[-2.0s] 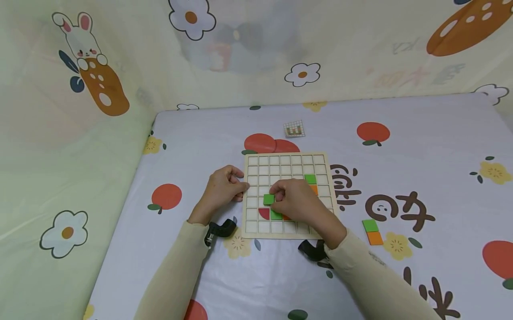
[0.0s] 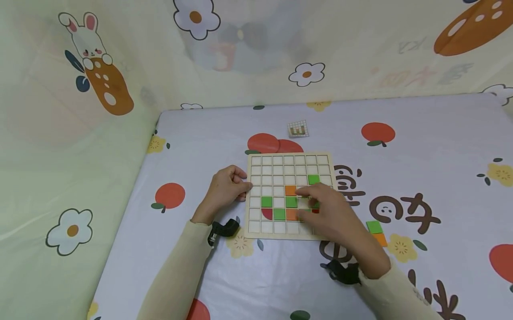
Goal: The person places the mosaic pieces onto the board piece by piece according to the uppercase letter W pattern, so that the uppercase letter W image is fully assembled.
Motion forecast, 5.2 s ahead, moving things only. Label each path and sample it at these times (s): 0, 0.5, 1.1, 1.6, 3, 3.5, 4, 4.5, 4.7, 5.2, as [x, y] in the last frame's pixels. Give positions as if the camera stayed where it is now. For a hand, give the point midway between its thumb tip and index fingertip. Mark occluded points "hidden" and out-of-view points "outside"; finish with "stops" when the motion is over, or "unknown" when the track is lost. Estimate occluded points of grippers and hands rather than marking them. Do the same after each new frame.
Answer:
orange square mosaic tile: [380, 240] [380, 240] [379, 238] [374, 239] [362, 234] [347, 224] [318, 206] [293, 191] [285, 189] [271, 187]
right hand: [304, 202] [372, 221] [380, 236] [379, 239] [364, 233] [350, 223] [323, 206] [299, 193] [290, 189] [277, 188]

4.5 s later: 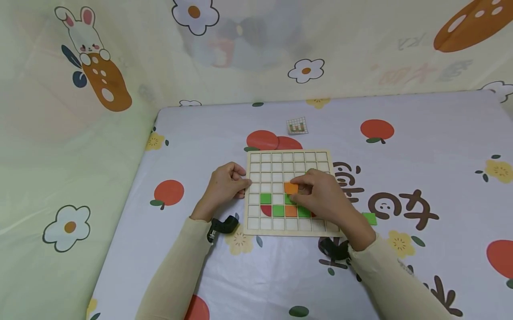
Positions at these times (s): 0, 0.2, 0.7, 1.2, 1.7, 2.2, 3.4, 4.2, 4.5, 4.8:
orange square mosaic tile: [292, 188] [284, 186] [270, 184] [266, 186] stops
green square mosaic tile: [370, 219] [370, 219] [370, 219] [370, 219] [370, 219] [370, 219] [368, 218] [361, 221] [354, 219] [352, 220]
right hand: [298, 190] [289, 186] [276, 185] [272, 186] [271, 186] [272, 186] [379, 214] [367, 219] [360, 214] [356, 216]

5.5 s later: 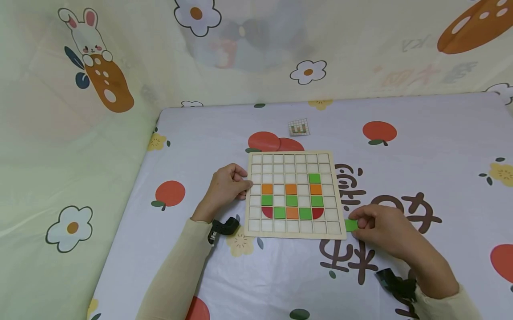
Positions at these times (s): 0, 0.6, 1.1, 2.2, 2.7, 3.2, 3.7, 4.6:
green square mosaic tile: [351, 225] [351, 225] [353, 221] [289, 184] [271, 178] [268, 178] stops
right hand: [356, 226] [357, 221] [357, 222] [297, 186] [281, 179] [275, 179] stops

